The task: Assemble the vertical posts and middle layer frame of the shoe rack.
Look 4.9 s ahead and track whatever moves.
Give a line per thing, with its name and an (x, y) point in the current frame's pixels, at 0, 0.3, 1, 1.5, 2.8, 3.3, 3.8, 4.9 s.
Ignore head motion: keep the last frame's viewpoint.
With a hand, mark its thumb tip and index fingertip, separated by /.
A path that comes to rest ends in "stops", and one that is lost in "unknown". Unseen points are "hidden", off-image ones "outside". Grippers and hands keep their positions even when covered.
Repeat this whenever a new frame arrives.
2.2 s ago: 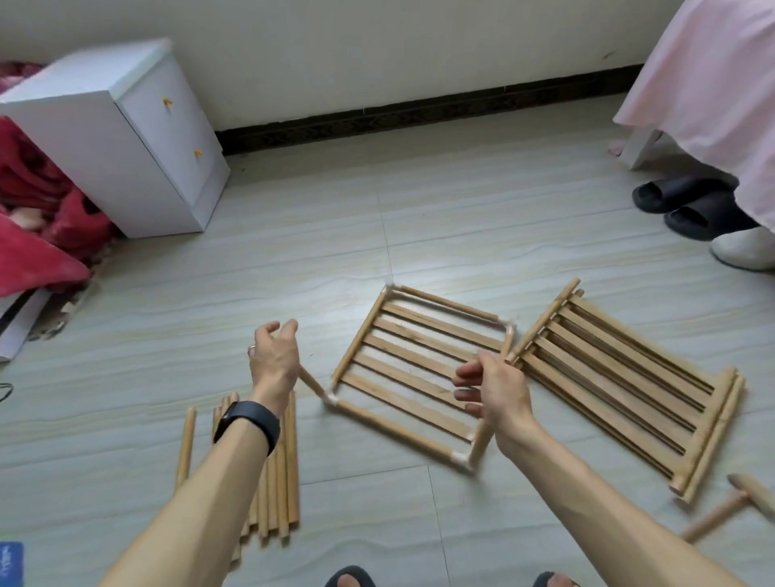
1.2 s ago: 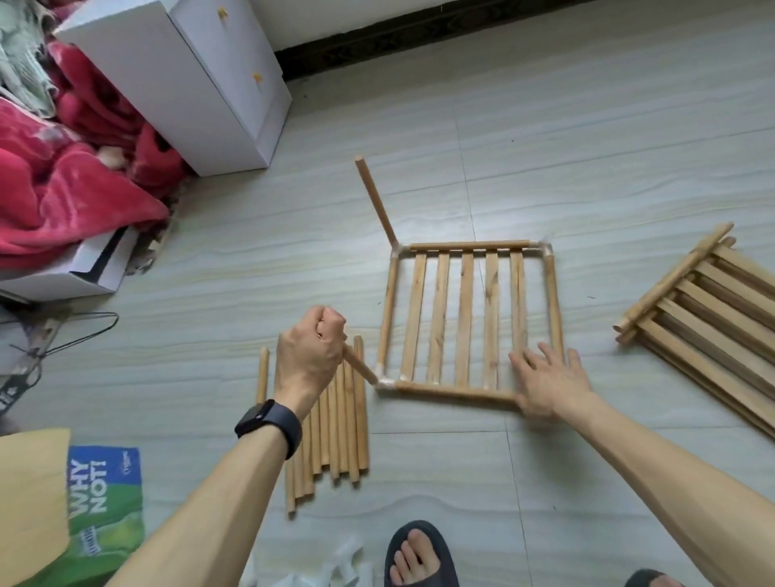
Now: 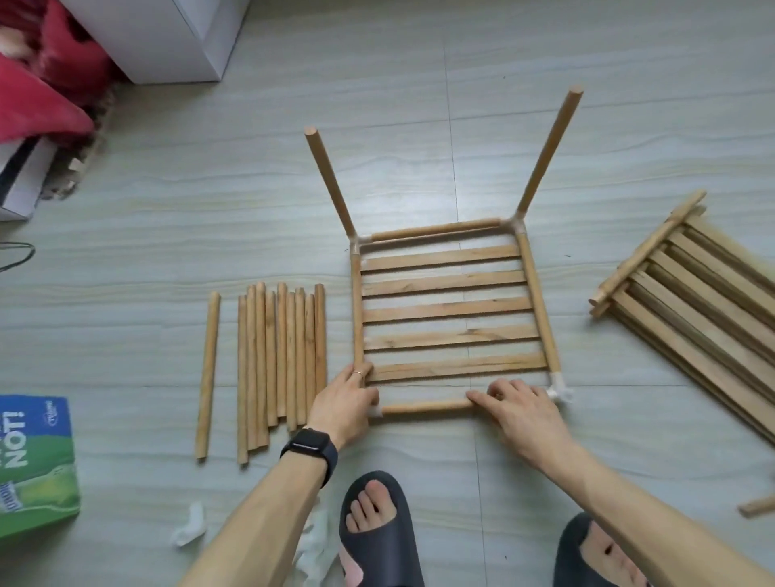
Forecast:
slatted wooden rack base with two posts: (448, 315) (473, 313) (480, 316) stops
wooden rod: (321, 345) (321, 345) (324, 348) (342, 355) (430, 368) (352, 402) hidden hidden
left hand: (366, 405)/(376, 397) (393, 400)/(390, 369) (324, 396)/(313, 394) (352, 393)/(350, 399) (374, 397)/(386, 388) (345, 369)/(352, 361) (383, 325)/(399, 344) (416, 355)/(408, 347)
right hand: (504, 434)/(476, 405) (520, 432)/(502, 406) (511, 417)/(506, 400) (509, 414)/(504, 397) (412, 370)/(413, 377) (351, 411)/(366, 395) (369, 413)/(377, 393) (472, 425)/(455, 397)

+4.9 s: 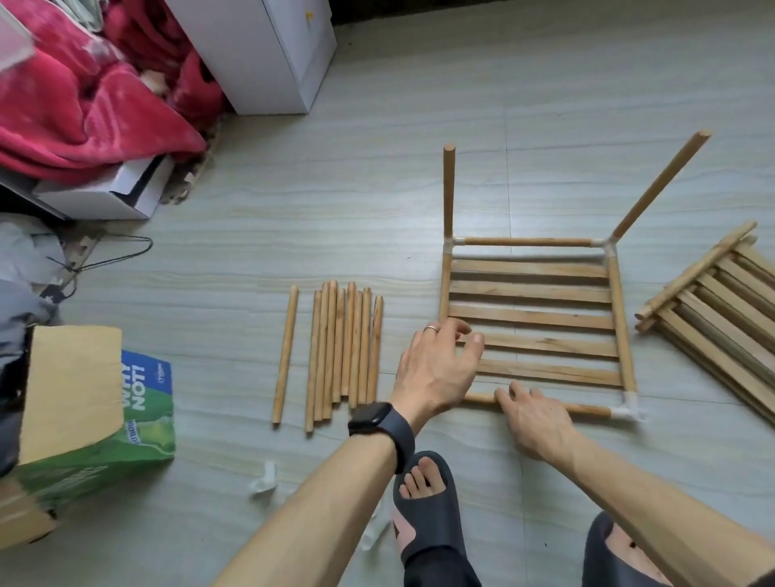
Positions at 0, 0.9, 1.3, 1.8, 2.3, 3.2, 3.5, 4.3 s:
slatted wooden rack base with two posts: (533, 322) (533, 322) (533, 322) (533, 322) (533, 322) (533, 322) (533, 330) (514, 326)
wooden rod: (375, 351) (400, 329) (547, 259) (764, 412) (745, 416) (706, 413) (727, 421) (660, 422)
left hand: (483, 333)/(472, 332) (405, 343)/(400, 348) (532, 291)/(536, 291) (555, 408)/(563, 370) (531, 407)/(536, 362) (516, 350)/(495, 350) (464, 332)/(452, 348) (431, 328)/(437, 336)
right hand: (519, 417)/(503, 393) (489, 422)/(488, 379) (592, 292)/(578, 290) outside/(768, 411) outside/(754, 419) (728, 386)/(708, 418) (750, 360)/(748, 386) (684, 383)/(675, 393)

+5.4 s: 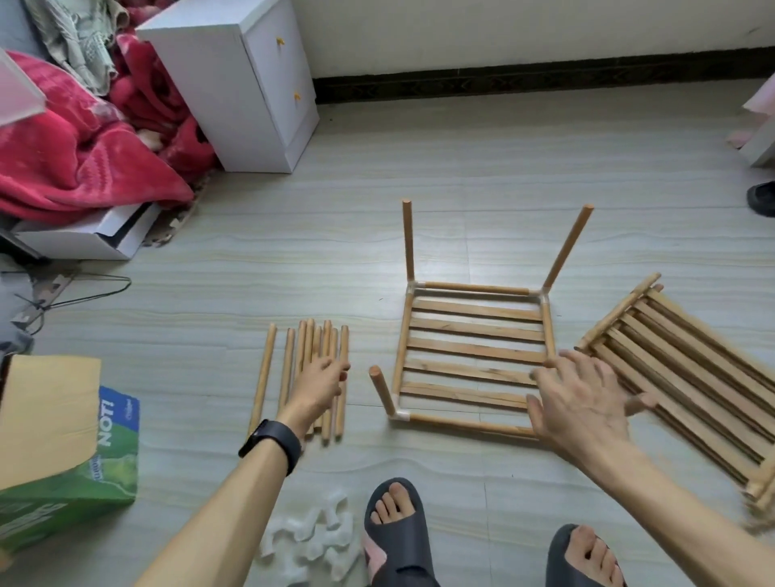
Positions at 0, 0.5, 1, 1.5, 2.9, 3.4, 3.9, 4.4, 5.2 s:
white plastic corner connector: hidden hidden (362, 361) (413, 361) (404, 405) (408, 411) (405, 399) (415, 389) (412, 403)
left hand: (345, 356)/(352, 368) (341, 486)/(336, 478) (361, 346)/(350, 343) (415, 338)/(405, 341) (399, 393)/(401, 394) (403, 399)/(405, 399) (405, 399)/(393, 409) (426, 380)/(393, 406) (412, 399)/(414, 408)
right hand: (542, 407)/(548, 387) (475, 465)/(456, 417) (442, 413)/(445, 396) (426, 349)/(426, 360) (414, 408)/(413, 387) (417, 401)/(417, 382) (414, 383)/(408, 387) (417, 414)/(414, 425) (427, 400)/(417, 405)

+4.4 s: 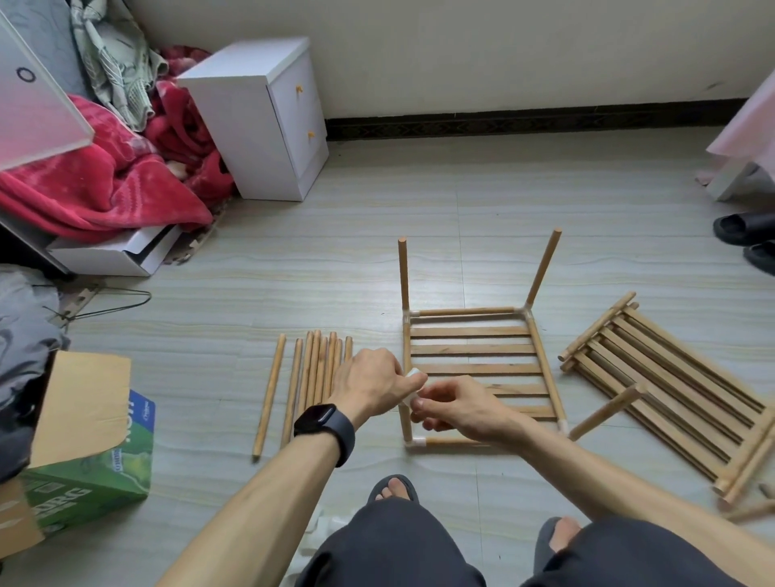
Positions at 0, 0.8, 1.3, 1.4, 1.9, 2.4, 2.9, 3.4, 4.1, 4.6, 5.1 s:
white plastic corner connector: (413, 380) (410, 391) (411, 396) (410, 395) (403, 394) (417, 423) stops
white plastic corner connector: hidden hidden hidden hidden hidden hidden (351, 408) (415, 307) (415, 275) (403, 258) (397, 252)
left hand: (422, 370)/(393, 394) (410, 384)/(412, 394) (413, 391)/(415, 402) (410, 391)/(412, 395) (334, 450)/(334, 459) (309, 511)/(325, 500) (348, 410)/(356, 388) (410, 308)/(417, 284) (403, 265)/(406, 269) (396, 250)/(398, 249) (391, 244)/(397, 252)
right hand: (414, 397)/(412, 408) (423, 385)/(415, 392) (423, 393)/(416, 403) (422, 393)/(417, 401) (420, 388)/(415, 395) (457, 475)/(457, 434) (460, 483)/(464, 463) (439, 308)/(429, 315) (418, 278)/(415, 290) (395, 264)/(396, 274) (392, 254)/(392, 267)

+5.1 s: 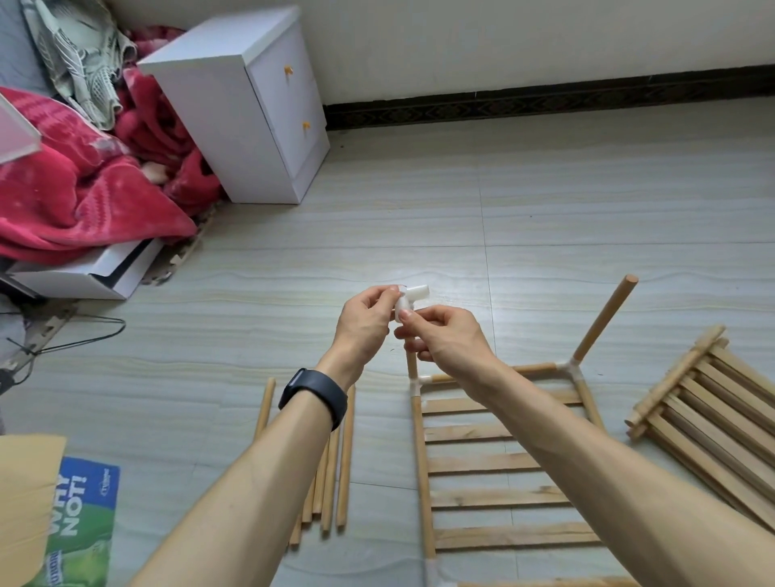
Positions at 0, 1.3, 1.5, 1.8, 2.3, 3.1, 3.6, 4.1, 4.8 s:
slatted wooden rack base with two posts: (499, 464) (504, 450) (503, 453) (502, 465) (522, 457) stops
white plastic corner connector: (408, 299) (410, 311) (411, 316) (416, 316) (426, 314) (438, 269) stops
left hand: (399, 286)/(408, 297) (394, 296)/(405, 304) (396, 301)/(415, 307) (408, 297)/(427, 301) (412, 294)/(434, 303) (378, 317)/(394, 311) outside outside outside
right hand: (401, 307)/(401, 323) (418, 288)/(415, 302) (423, 295)/(420, 309) (432, 296)/(430, 313) (425, 319)/(432, 317) (442, 386)/(452, 364) outside/(484, 554) (487, 564)/(469, 514) outside/(499, 527)

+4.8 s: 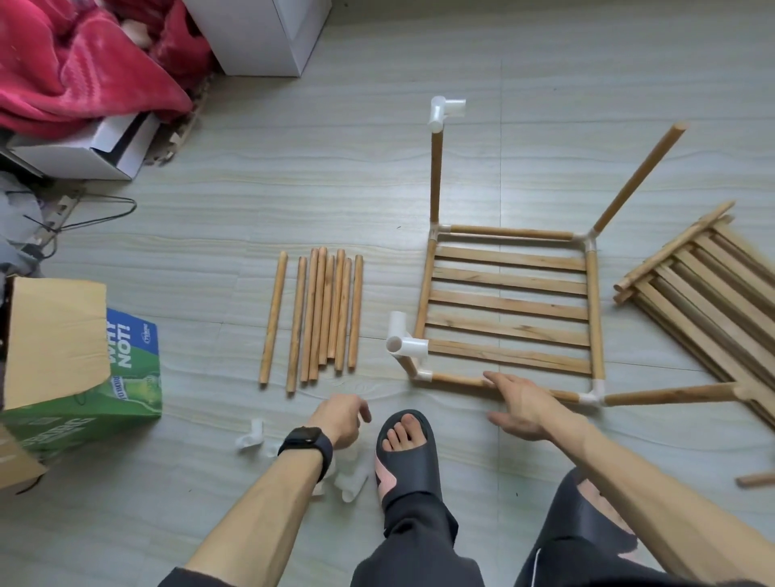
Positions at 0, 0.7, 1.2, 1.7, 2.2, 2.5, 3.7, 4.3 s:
white plastic corner connector: hidden (588, 179) outside outside outside (770, 390) (738, 376) (738, 392)
left hand: (346, 416)/(368, 415) (578, 176)/(601, 108) outside outside outside (763, 375)/outside (736, 403)/(696, 377) (725, 402)/(697, 395)
right hand: (491, 411)/(487, 367) (616, 183)/(566, 191) outside outside outside (773, 366)/(762, 364) (755, 376)/(741, 382) (749, 389)/(718, 399)

